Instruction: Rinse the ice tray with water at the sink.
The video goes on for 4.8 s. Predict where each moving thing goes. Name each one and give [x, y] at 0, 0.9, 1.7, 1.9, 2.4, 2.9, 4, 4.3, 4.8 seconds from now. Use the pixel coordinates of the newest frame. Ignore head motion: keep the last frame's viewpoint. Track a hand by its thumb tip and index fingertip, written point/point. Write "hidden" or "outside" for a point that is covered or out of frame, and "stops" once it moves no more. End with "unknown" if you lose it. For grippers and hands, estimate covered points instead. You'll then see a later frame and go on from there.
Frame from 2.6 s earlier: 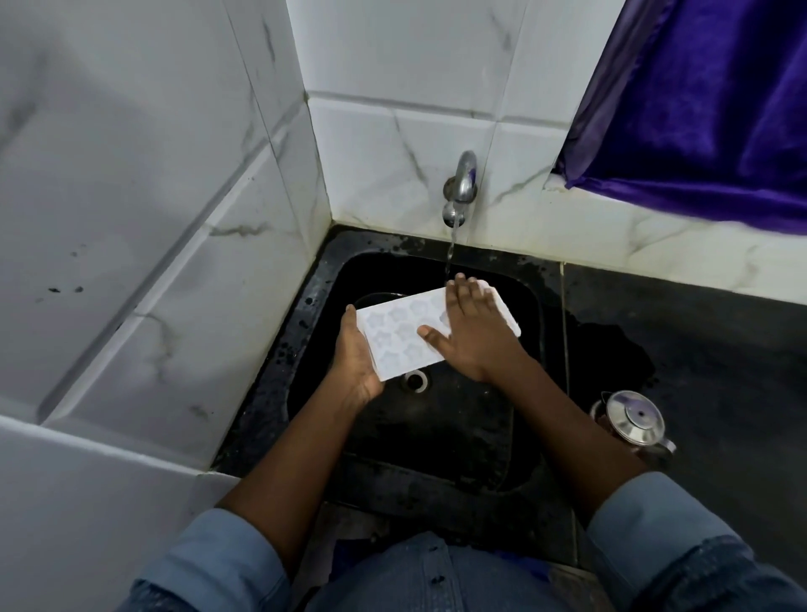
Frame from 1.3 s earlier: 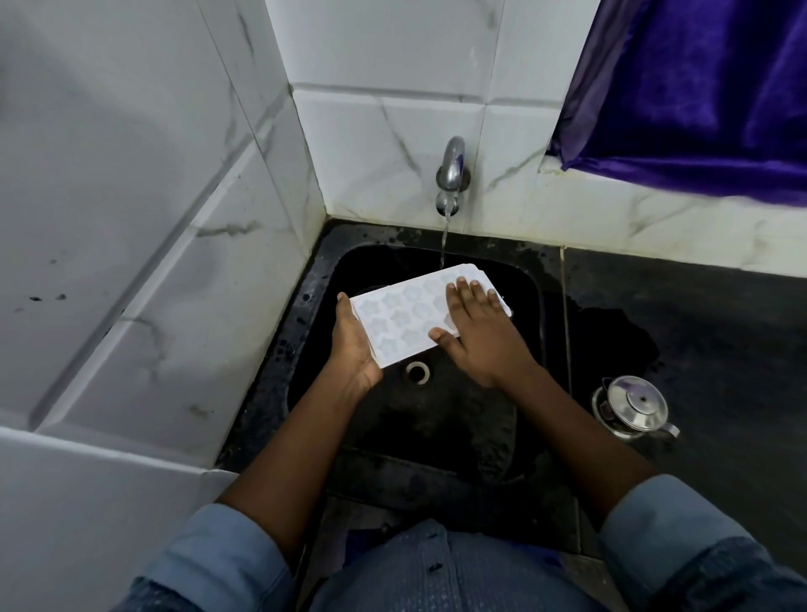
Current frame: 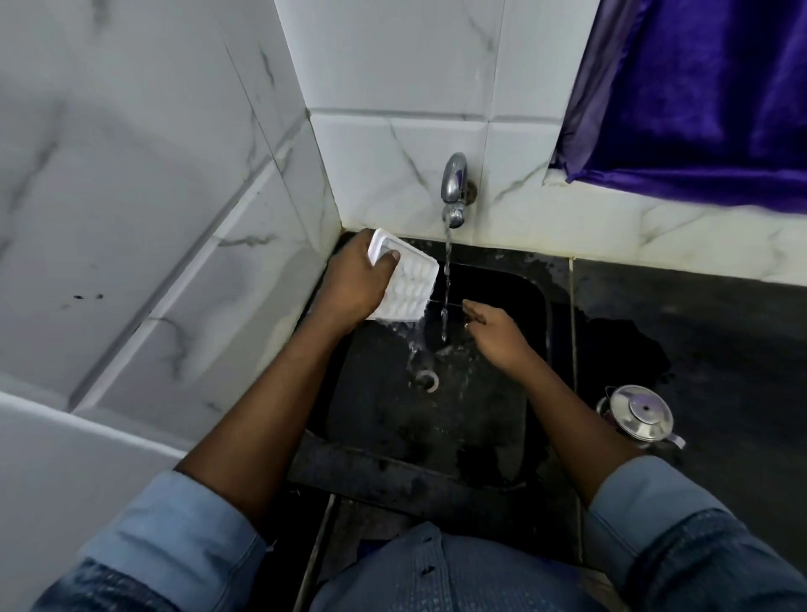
white plastic ice tray: [402, 278] [413, 280] [475, 289] [437, 290] [407, 283] [477, 270] [404, 262] [443, 275] [467, 284]
left hand: [391, 250]/[390, 247] [368, 251]/[372, 247] [424, 266]/[427, 270] [386, 265]/[388, 269] [357, 264]/[363, 267] [420, 249]/[427, 250] [343, 244]/[350, 242] [381, 245]/[394, 258] [405, 302]/[406, 271]
right hand: [472, 329]/[468, 305] [468, 263]/[450, 268] [532, 282]/[525, 287] [488, 283]/[481, 286] [459, 272]/[454, 272] [534, 265]/[528, 265] [458, 258]/[456, 253] [493, 272]/[482, 272] [522, 284]/[525, 270]

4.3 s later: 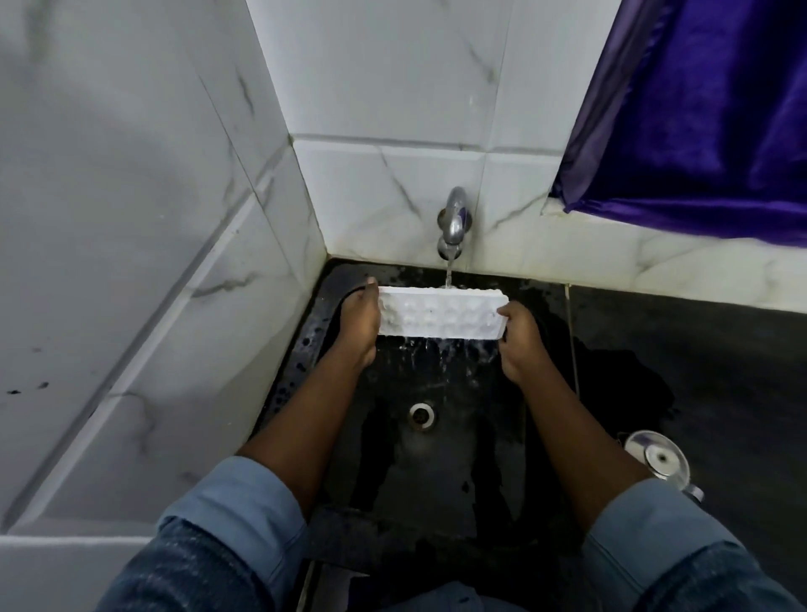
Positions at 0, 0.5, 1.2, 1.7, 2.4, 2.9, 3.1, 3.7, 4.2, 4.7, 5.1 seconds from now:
white plastic ice tray: [441, 313] [467, 323] [469, 317] [393, 318] [472, 318] [419, 320] [409, 319] [370, 331] [371, 340] [379, 334] [403, 335]
left hand: [374, 282]/[389, 296] [401, 344]/[401, 308] [407, 321]/[406, 291] [341, 311]/[333, 298] [415, 323]/[409, 296] [366, 334]/[343, 313] [362, 351]/[359, 320] [339, 348]/[325, 305] [344, 356]/[341, 313] [345, 365]/[339, 312] [342, 340]/[330, 310]
right hand: [495, 311]/[482, 308] [526, 323]/[527, 305] [521, 333]/[514, 307] [447, 311]/[445, 302] [527, 325]/[538, 307] [480, 312]/[484, 301] [474, 318]/[473, 292] [443, 249]/[449, 251] [449, 244]/[445, 256] [448, 298]/[435, 321] [484, 301]/[474, 321]

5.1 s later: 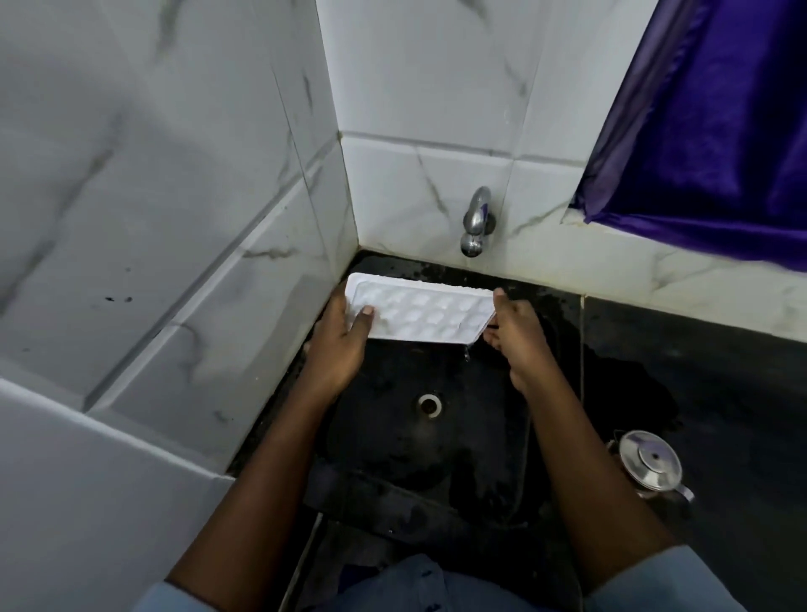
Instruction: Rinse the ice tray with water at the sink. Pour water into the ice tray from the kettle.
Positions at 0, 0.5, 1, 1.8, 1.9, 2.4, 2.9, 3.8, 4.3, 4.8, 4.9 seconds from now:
white plastic ice tray: [420, 310] [436, 281] [449, 282] [460, 294] [460, 303] [454, 324] [448, 320] [455, 355] [467, 394] [498, 416] [502, 423]
left hand: [366, 305]/[359, 279] [339, 263]/[362, 265] [335, 268]/[345, 244] [359, 297]/[367, 269] [364, 296]/[388, 278] [339, 294]/[369, 291] [335, 297]/[363, 290] [363, 310]/[394, 315] [390, 326]/[431, 340] [427, 346]/[461, 362] [431, 353]/[465, 370]
right hand: [498, 289]/[487, 309] [531, 276]/[522, 278] [550, 299]/[550, 293] [569, 321]/[566, 296] [560, 327]/[555, 303] [555, 333]/[536, 323] [551, 335]/[533, 321] [551, 344]/[555, 369] [588, 403]/[570, 406] outside/[744, 477] [804, 475]/[727, 484]

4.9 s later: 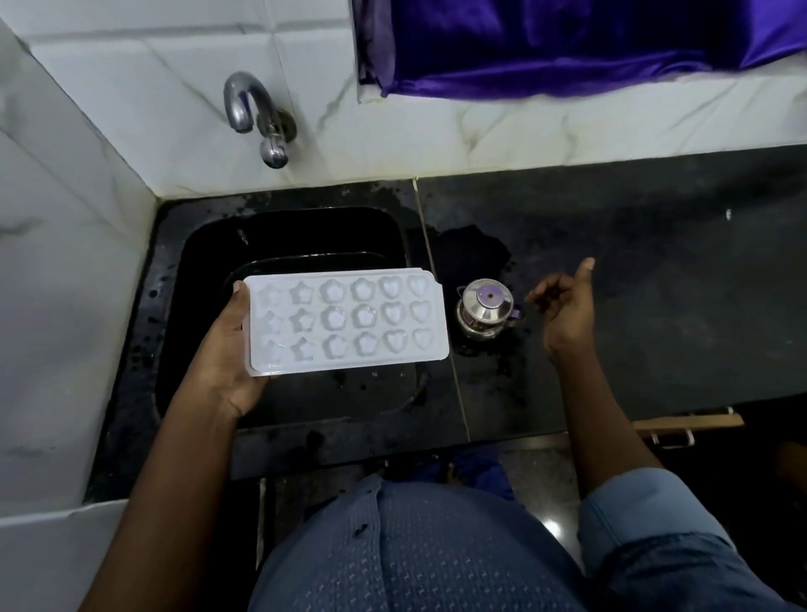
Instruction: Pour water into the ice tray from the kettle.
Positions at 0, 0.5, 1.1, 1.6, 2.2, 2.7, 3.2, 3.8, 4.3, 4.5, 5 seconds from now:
white plastic ice tray: [347, 321] [366, 328] [371, 331] [373, 331] [358, 319] [409, 299] [429, 293] [435, 300] stops
small steel kettle: [485, 309] [485, 309] [494, 309] [494, 309] [517, 269] [552, 238] [570, 232] [565, 231] [559, 221] [554, 216] [544, 215]
left hand: [243, 280]/[293, 285] [261, 290]/[308, 292] [267, 293]/[308, 296] [269, 297]/[310, 299] [250, 294]/[299, 293] [303, 268]/[351, 275] [323, 266]/[370, 272] [327, 270]/[380, 277] stops
right hand: [582, 262]/[536, 293] [551, 283]/[517, 317] [507, 293]/[513, 325] [509, 291]/[512, 324] [537, 239]/[542, 274] [573, 208]/[577, 236] [580, 198]/[589, 224] [574, 189]/[578, 217] [567, 178]/[578, 204] [561, 174]/[572, 201] [549, 169]/[565, 201]

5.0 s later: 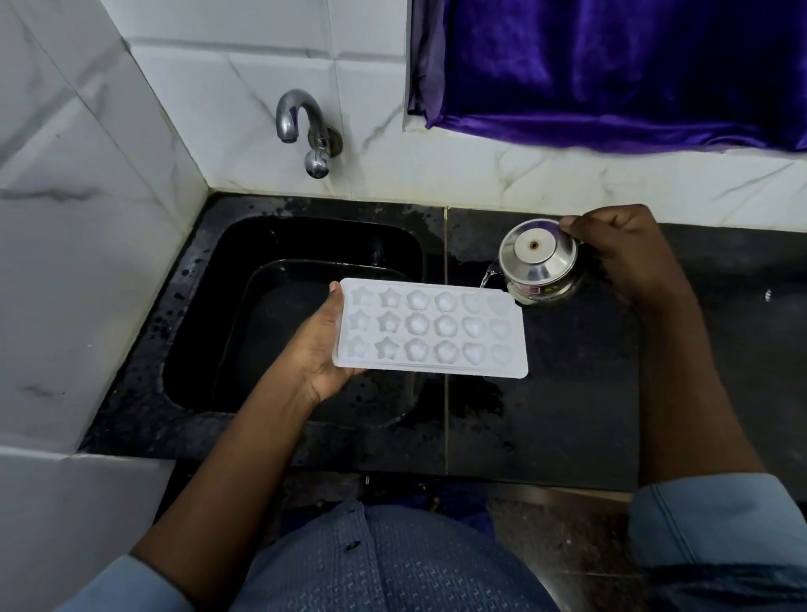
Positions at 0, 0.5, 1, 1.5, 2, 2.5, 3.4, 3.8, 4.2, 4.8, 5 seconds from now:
small steel kettle: [538, 260] [533, 257] [512, 258] [506, 257] [491, 255] [474, 250] [456, 244] [443, 241] [434, 241] [413, 237] [405, 236]
right hand: [562, 219]/[572, 251] [555, 214]/[564, 247] [530, 211]/[553, 244] [523, 206]/[543, 243] [507, 204]/[522, 241] [488, 200]/[508, 237] [467, 188]/[490, 225] [452, 185]/[478, 222] [444, 188]/[464, 224] [417, 185]/[452, 222] [410, 183]/[442, 218]

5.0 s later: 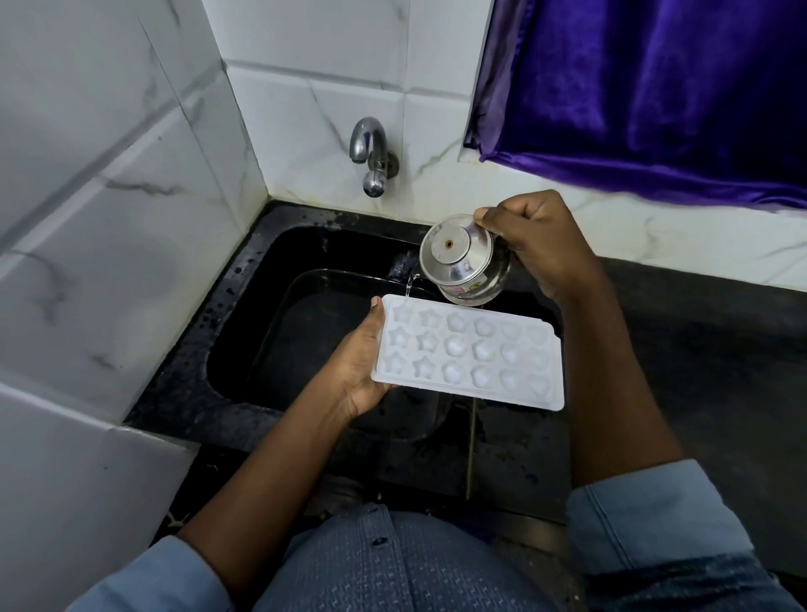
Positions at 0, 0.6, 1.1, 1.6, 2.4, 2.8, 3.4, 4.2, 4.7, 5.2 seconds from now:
white plastic ice tray: [469, 352] [468, 353] [463, 352] [460, 347] [447, 342] [447, 343] [440, 340] [435, 338] [430, 334] [430, 334]
small steel kettle: [463, 259] [459, 258] [454, 264] [452, 271] [465, 270] [470, 270] [481, 269] [488, 269] [503, 266] [516, 271]
left hand: [378, 297]/[421, 318] [377, 296]/[418, 317] [372, 296]/[415, 317] [367, 295]/[414, 312] [357, 293]/[401, 312] [357, 293]/[402, 312] [347, 293]/[393, 310] [342, 292]/[388, 309] [338, 287]/[384, 305] [339, 286]/[386, 303]
right hand: [475, 211]/[498, 246] [470, 208]/[492, 243] [460, 217]/[498, 250] [456, 225]/[503, 255] [472, 223]/[512, 257] [477, 226]/[519, 257] [491, 223]/[533, 257] [498, 225]/[545, 255] [516, 220]/[557, 256] [526, 224]/[567, 261]

